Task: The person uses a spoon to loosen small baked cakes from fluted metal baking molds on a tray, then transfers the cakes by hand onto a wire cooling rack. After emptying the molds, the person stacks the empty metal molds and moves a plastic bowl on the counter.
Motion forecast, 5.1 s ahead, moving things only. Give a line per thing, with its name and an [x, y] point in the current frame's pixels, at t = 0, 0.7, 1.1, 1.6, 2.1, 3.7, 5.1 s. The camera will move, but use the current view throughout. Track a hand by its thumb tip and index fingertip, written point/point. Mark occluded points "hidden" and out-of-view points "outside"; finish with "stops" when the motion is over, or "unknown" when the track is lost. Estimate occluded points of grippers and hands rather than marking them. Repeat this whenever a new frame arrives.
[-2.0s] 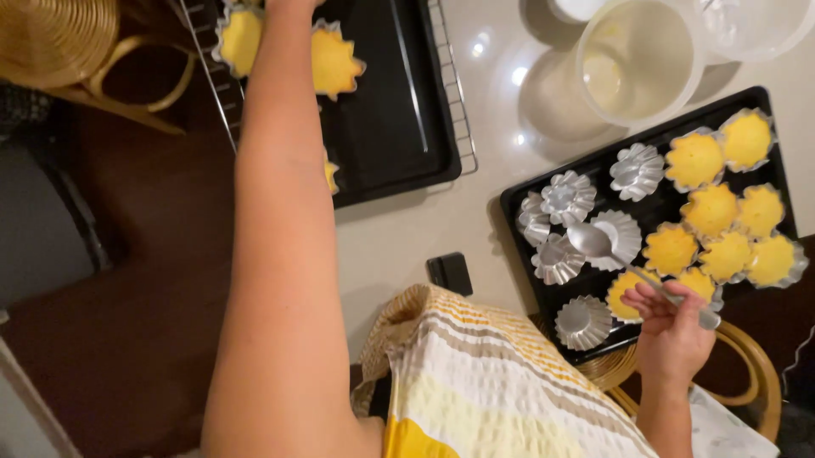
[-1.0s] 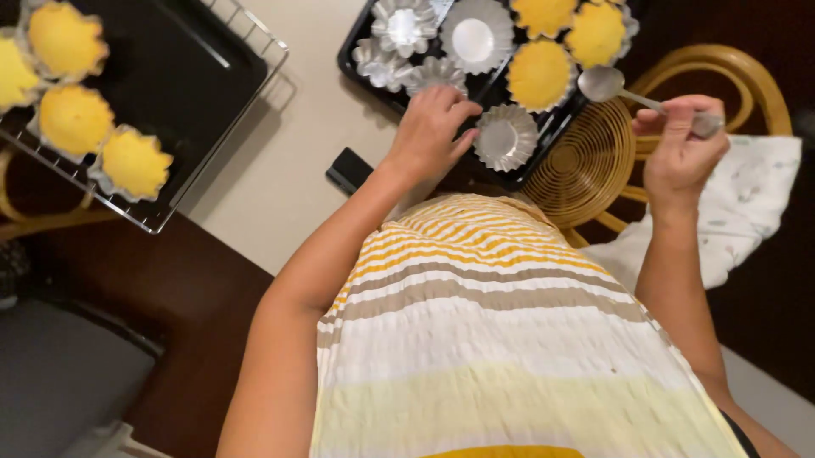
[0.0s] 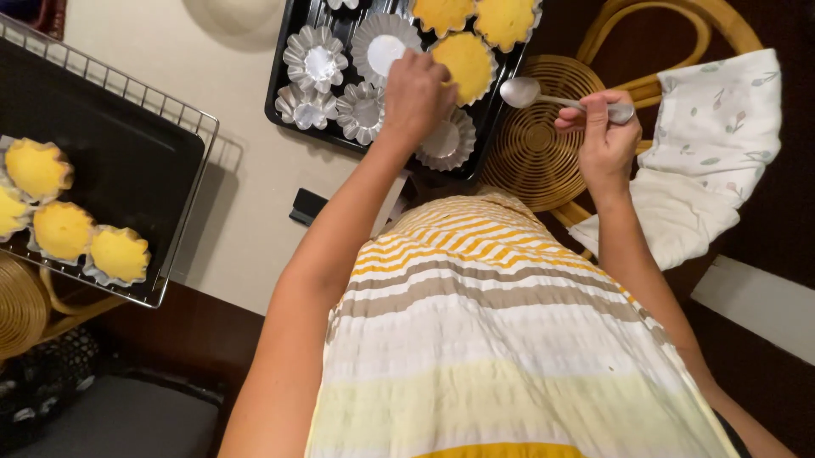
metal spoon: [563, 102] [563, 65] [516, 6] outside [517, 1] outside [425, 52]
round yellow cake: [462, 67] [463, 68] [461, 70] [461, 71] [461, 67] [492, 71] hidden
left hand: [460, 91]/[450, 82] [437, 39]/[429, 38] [438, 49]/[436, 45] [438, 51]/[438, 42] [441, 48]/[440, 39] [496, 105]/[479, 12] unknown
right hand: [597, 98]/[588, 103] [600, 67]/[587, 69] outside outside outside outside outside/[454, 30]

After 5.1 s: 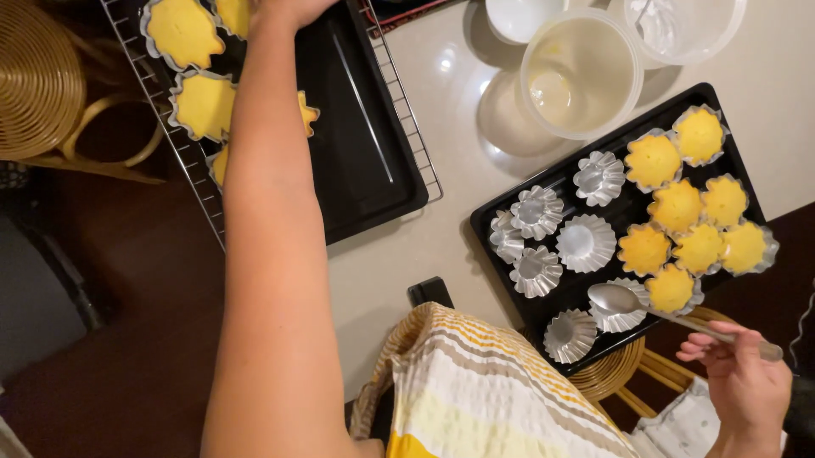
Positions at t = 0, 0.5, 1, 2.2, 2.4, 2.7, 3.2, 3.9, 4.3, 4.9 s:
metal spoon: [675, 319] [670, 331] [720, 354] [736, 372] [741, 366] [754, 392] [754, 398] [769, 418] [754, 411] [707, 345]
fluted yellow cake: [670, 288] [670, 288] [670, 288] [670, 288] [670, 288] [631, 274] hidden hidden [648, 299] [669, 292]
right hand: [755, 336]/[716, 336] [742, 351]/[706, 349] [803, 420]/[765, 403] [778, 401]/[758, 392] [776, 394]/[758, 385] [779, 414]/[764, 409] [785, 427]/[766, 418] [793, 437]/[776, 433] [776, 422]/[763, 422] [750, 377]/[724, 357]

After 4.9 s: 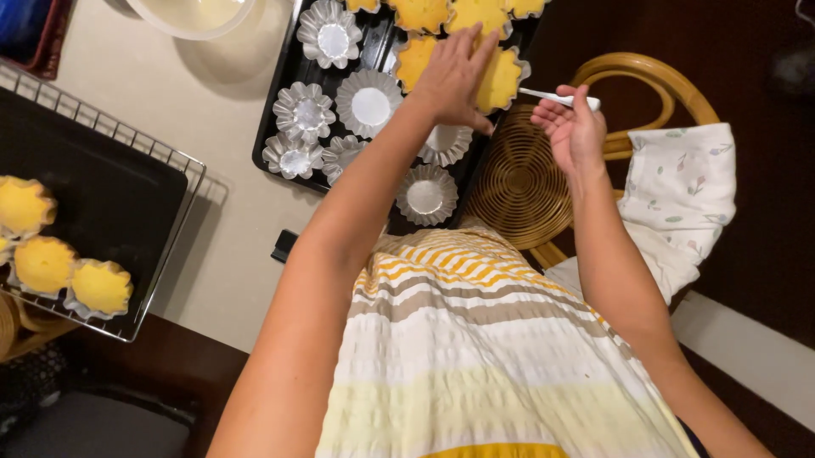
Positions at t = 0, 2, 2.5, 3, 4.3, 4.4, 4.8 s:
metal spoon: [541, 94] [361, 105] [426, 93] [419, 95] [439, 108] [438, 104] [448, 97]
fluted yellow cake: [495, 79] outside outside stops
golden-orange fluted cake: [418, 64] [418, 64] [418, 64] [418, 64] [431, 81] [431, 79] [416, 64]
left hand: [492, 118]/[492, 31] [1, 193]/outside [35, 148]/outside [351, 98]/[348, 97] [406, 92]/[398, 91] [405, 92]/[398, 88] [394, 91]/[387, 83]
right hand: [588, 87]/[562, 91] [402, 95]/[394, 108] [467, 91]/[456, 99] [442, 90]/[447, 97] [443, 97]/[453, 108] [445, 91]/[453, 103] [480, 89]/[462, 96]

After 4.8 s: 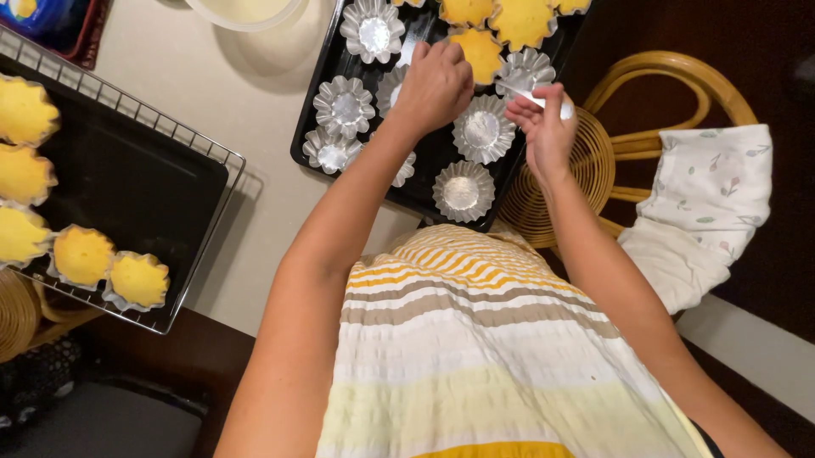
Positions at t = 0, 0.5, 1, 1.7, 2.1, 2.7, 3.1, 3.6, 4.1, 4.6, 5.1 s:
metal spoon: [522, 93] [443, 104] [403, 92] [605, 19] [588, 23] [585, 4] [595, 2] outside outside [443, 64] [458, 79]
golden-orange fluted cake: [475, 56] [385, 90] [85, 166] [110, 205] stops
domed fluted yellow cake: [467, 9] [467, 9] [467, 9] [467, 9] [467, 9] outside outside outside outside [261, 86] [109, 146]
left hand: [467, 88]/[462, 80] [395, 120]/[354, 33] [121, 169]/[46, 162] [310, 68]/[301, 53] outside outside outside outside outside [318, 93]/[232, 47] [155, 135]/[93, 135]
right hand: [561, 85]/[538, 92] [486, 97]/[472, 103] [450, 83]/[442, 88] [636, 32]/[639, 33] [612, 27]/[614, 28] [614, 12]/[612, 11] [618, 9]/[619, 11] outside outside [493, 61]/[479, 57] [507, 82]/[497, 76]

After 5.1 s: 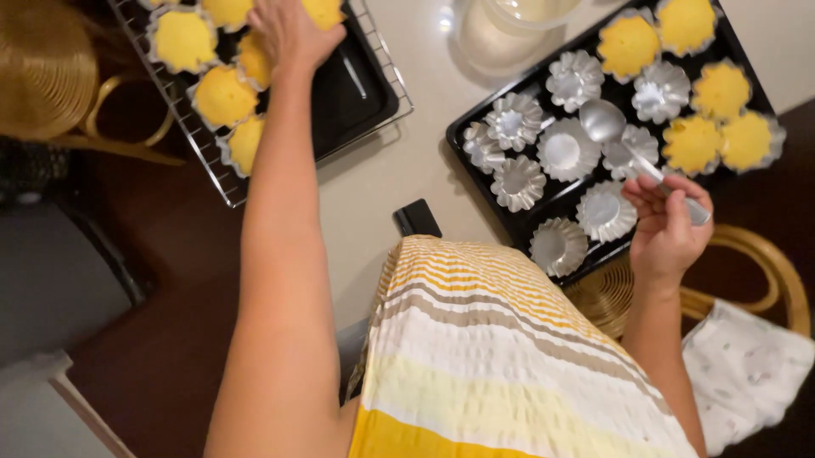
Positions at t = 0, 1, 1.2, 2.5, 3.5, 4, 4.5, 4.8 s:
metal spoon: [641, 159] [779, 242] [769, 235] [743, 210] [505, 147] [548, 129] [717, 152] [728, 144]
domed fluted yellow cake: [318, 9] outside stops
fluted yellow cake: [691, 144] [691, 144] [691, 144] [706, 154] [329, 80] [263, 75] [258, 79] [269, 94]
left hand: [337, 23]/outside [698, 157]/[699, 158] [697, 157]/[694, 159] [710, 165]/[710, 161] [348, 114]/[294, 50] [282, 91]/[220, 56] [296, 91]/[223, 56] [513, 72]/[517, 59]
right hand: [684, 189]/[677, 178] [808, 263]/[796, 261] [794, 253]/[781, 247] [770, 223]/[753, 211] [558, 166]/[541, 157] [603, 152]/[585, 146] [764, 186]/[749, 170] [758, 164]/[742, 154]

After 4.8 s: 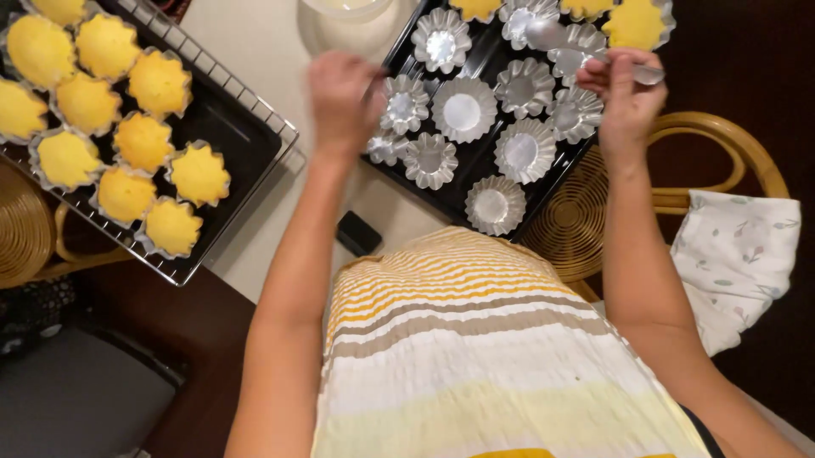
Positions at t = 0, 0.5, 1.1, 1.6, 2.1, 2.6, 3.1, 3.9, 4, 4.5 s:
metal spoon: [592, 53] [572, 34] outside outside [533, 28] [438, 94] [605, 121] [584, 192] [597, 161] [569, 176]
large fluted yellow cake: [475, 6] [475, 6] outside outside outside [246, 125] [222, 142] [277, 140] stops
left hand: [374, 85]/[369, 74] [488, 8]/[484, 9] outside outside [481, 16]/outside [260, 142]/[189, 116] [246, 148]/[179, 135] [460, 238]/[452, 224] [454, 244]/[447, 231] [396, 263]/[389, 252]
right hand: [625, 60]/[612, 55] [600, 40]/[588, 38] outside outside [564, 22]/[545, 14] [500, 88]/[472, 94] [681, 145]/[643, 132] [618, 209]/[602, 197] [627, 191]/[618, 180] [584, 201]/[577, 195]

